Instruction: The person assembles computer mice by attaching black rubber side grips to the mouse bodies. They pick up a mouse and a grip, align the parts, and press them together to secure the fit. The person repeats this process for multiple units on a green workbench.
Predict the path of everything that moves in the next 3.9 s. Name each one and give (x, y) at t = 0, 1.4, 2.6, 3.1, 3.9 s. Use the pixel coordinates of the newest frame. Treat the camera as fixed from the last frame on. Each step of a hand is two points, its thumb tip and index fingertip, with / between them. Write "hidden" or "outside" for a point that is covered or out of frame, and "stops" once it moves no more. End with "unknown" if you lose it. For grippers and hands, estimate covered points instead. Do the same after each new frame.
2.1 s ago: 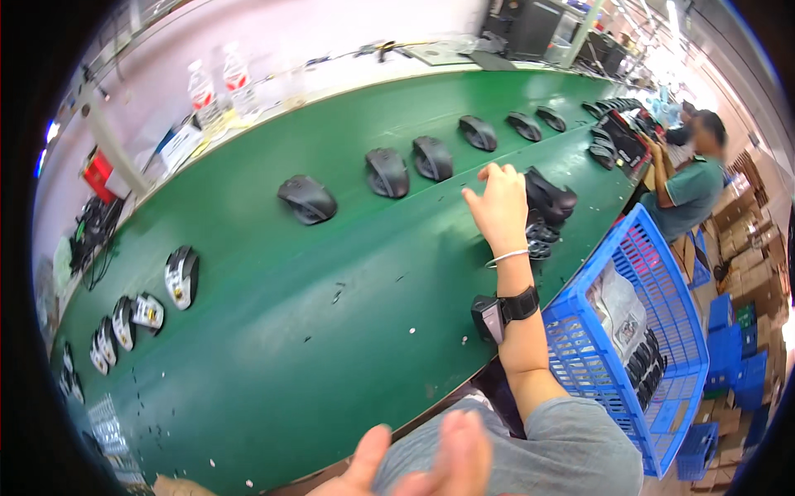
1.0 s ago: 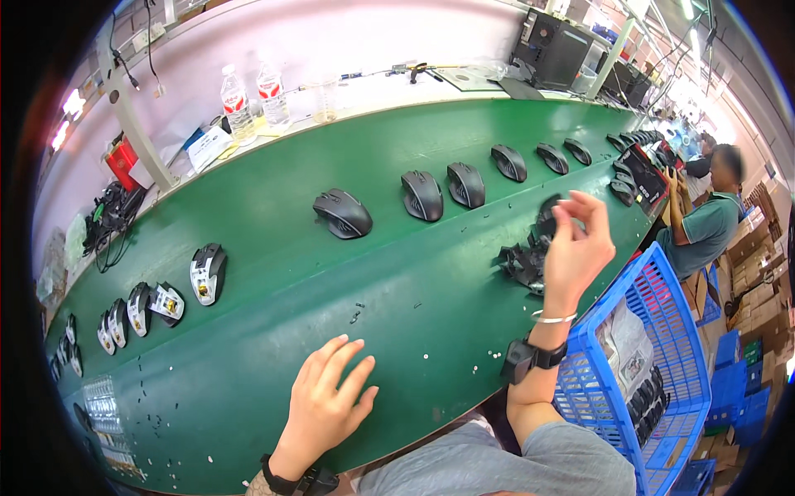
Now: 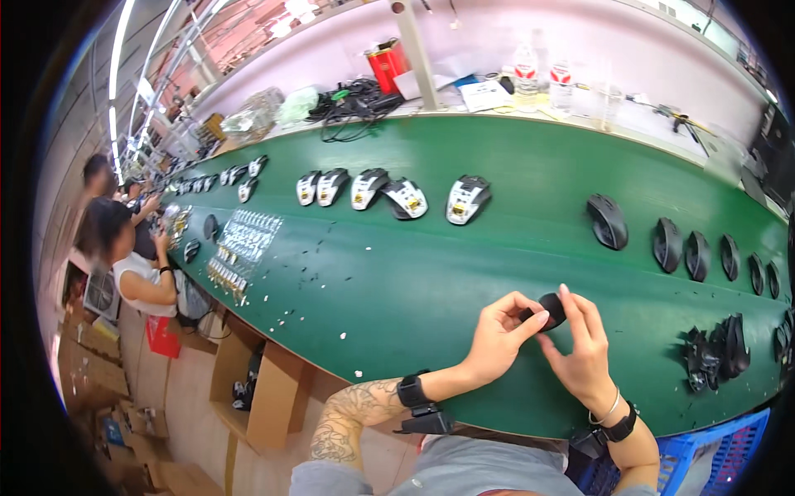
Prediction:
black and white mouse body: (467, 198) (510, 254) (534, 289) (536, 293) (552, 293)
black mouse top cover: (545, 311) (588, 288) (536, 289) (539, 292) (555, 282)
left hand: (538, 311)/(542, 311) (498, 232)/(516, 235) (535, 296)/(517, 258) (534, 288)/(529, 268) (510, 265)/(541, 291)
right hand: (547, 338)/(567, 286) (589, 314)/(602, 272) (570, 303)/(555, 321) (547, 325)/(563, 288) (581, 300)/(563, 298)

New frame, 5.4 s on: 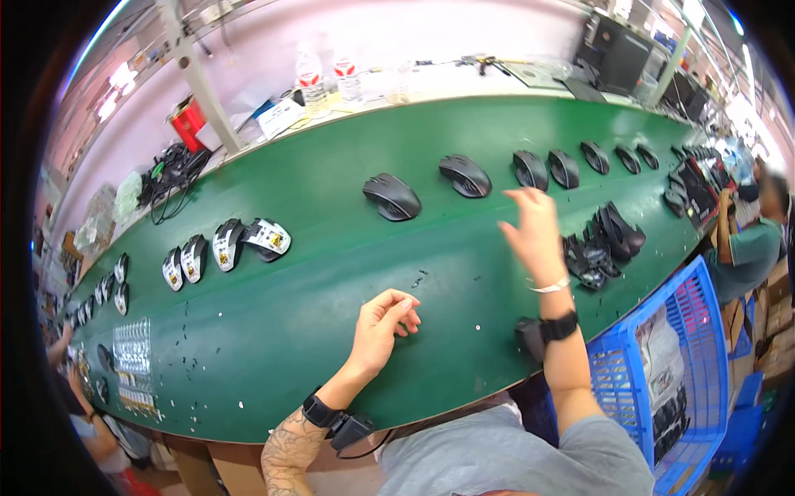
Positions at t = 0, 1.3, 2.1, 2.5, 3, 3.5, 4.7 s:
black and white mouse body: (267, 238) (267, 238) (267, 238) (267, 238) (304, 224) (343, 269) (349, 283)
black mouse top cover: hidden (431, 319) (386, 283) (398, 266) (421, 245) (413, 261) (353, 281)
left hand: (407, 300)/(418, 307) (411, 287)/(426, 292) (371, 276)/(381, 281) (345, 249)/(344, 245) (312, 234)/(278, 201) (333, 267)/(338, 253) (356, 289)/(331, 268)
right hand: (510, 230)/(514, 198) (465, 296)/(459, 288) (406, 299)/(392, 243) (414, 285)/(402, 240) (426, 268)/(419, 241) (415, 284)/(411, 240) (394, 286)/(393, 287)

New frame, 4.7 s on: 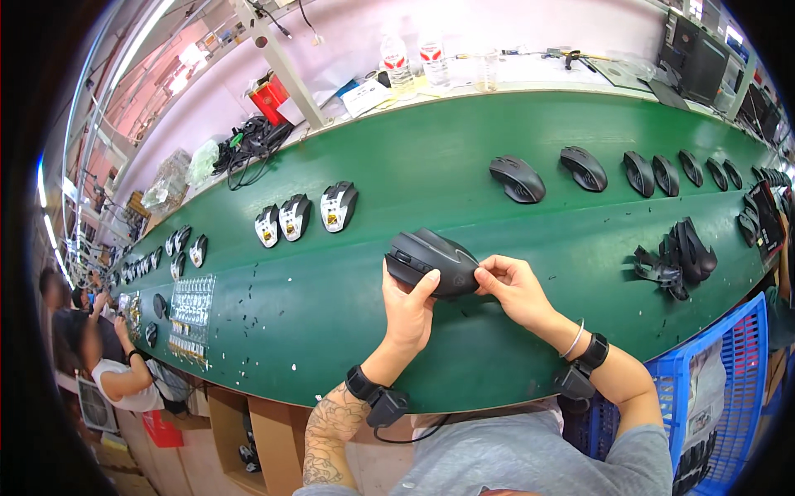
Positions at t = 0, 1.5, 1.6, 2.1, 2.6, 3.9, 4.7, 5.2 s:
black and white mouse body: (431, 264) (444, 267) (444, 267) (457, 257) (458, 245) (454, 191) stops
black and white mouse body: (338, 206) (338, 206) (338, 206) (338, 206) (338, 206) (338, 206) (338, 206) (377, 196)
black mouse top cover: (435, 263) (446, 268) (447, 268) (457, 243) (460, 233) (457, 186) stops
black mouse top cover: hidden hidden hidden hidden hidden (545, 313) (480, 273) (494, 252)
left hand: (436, 271)/(414, 247) (393, 254)/(425, 252) (388, 252)/(421, 252) (430, 264)/(474, 282) (457, 259)/(468, 276) (508, 300)/(508, 276) (449, 263)/(464, 264) (390, 199)/(354, 186)
right hand: (473, 273)/(472, 274) (472, 282)/(473, 290) (473, 282)/(475, 291) (504, 244)/(492, 275) (492, 255)/(497, 275) (544, 303)/(545, 296) (486, 298)/(475, 248) (494, 277)/(488, 244)

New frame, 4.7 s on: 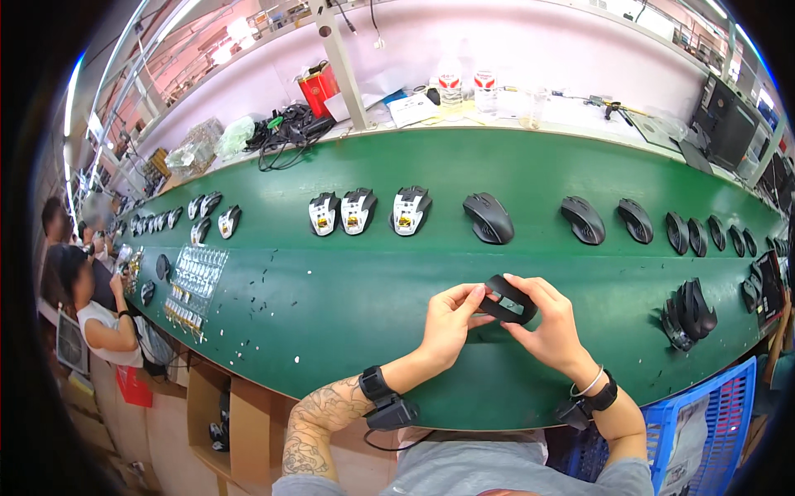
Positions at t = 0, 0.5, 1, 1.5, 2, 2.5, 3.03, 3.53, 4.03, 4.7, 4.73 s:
black and white mouse body: (410, 210) (414, 209) (444, 248) (470, 288) (489, 297) (472, 287) (476, 289) (481, 295) (489, 290) (464, 232) (463, 229)
black mouse top cover: (507, 300) (522, 282) (518, 287) (483, 297) (492, 299) (471, 287) (475, 290) (479, 299) (491, 282) (467, 228) (466, 225)
left hand: (479, 286)/(492, 290) (425, 214)/(391, 194) (435, 231)/(440, 234) (454, 267)/(462, 269) (463, 287)/(477, 277) (479, 299)/(455, 269) (478, 297)/(461, 271) (436, 264)/(466, 279) (455, 282)/(486, 314) (455, 233)/(455, 252) (455, 227)/(453, 245)
right hand: (508, 324)/(509, 276) (519, 306)/(520, 274) (516, 309)/(517, 278) (491, 335)/(510, 283) (492, 332)/(504, 280) (506, 306)/(503, 297) (498, 315)/(502, 295) (497, 329)/(506, 278) (508, 305)/(497, 297) (601, 285)/(626, 249) (620, 291)/(645, 258)

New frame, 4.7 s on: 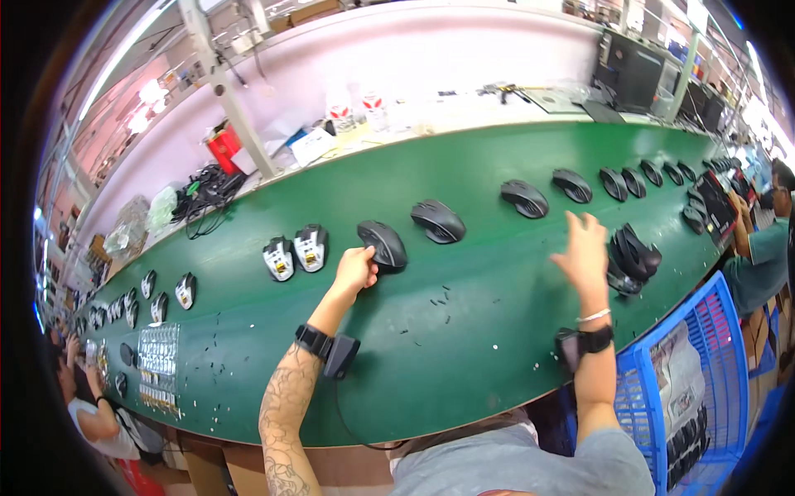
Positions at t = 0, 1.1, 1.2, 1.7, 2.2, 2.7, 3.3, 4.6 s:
black and white mouse body: (383, 247) (404, 234) stops
black and white mouse body: (311, 247) (311, 247) (311, 247) (311, 247) (332, 233) (314, 249) (388, 305) (385, 302)
black mouse top cover: (385, 242) (406, 231) stops
black mouse top cover: hidden (478, 274) (465, 277) (446, 281) (441, 273) (432, 283) (400, 309) (390, 302)
left hand: (376, 247)/(378, 264) (440, 270)/(436, 266) (443, 271)/(446, 277) (425, 265)/(435, 274) (354, 237)/(312, 220) (328, 245)/(308, 241) (358, 297)/(382, 285) (389, 306)/(370, 287)
right hand: (553, 262)/(568, 224) (484, 251)/(480, 248) (473, 254)/(465, 248) (457, 303)/(445, 251) (450, 293)/(442, 266) (442, 305)/(430, 279) (412, 338)/(412, 292) (419, 308)/(419, 297)

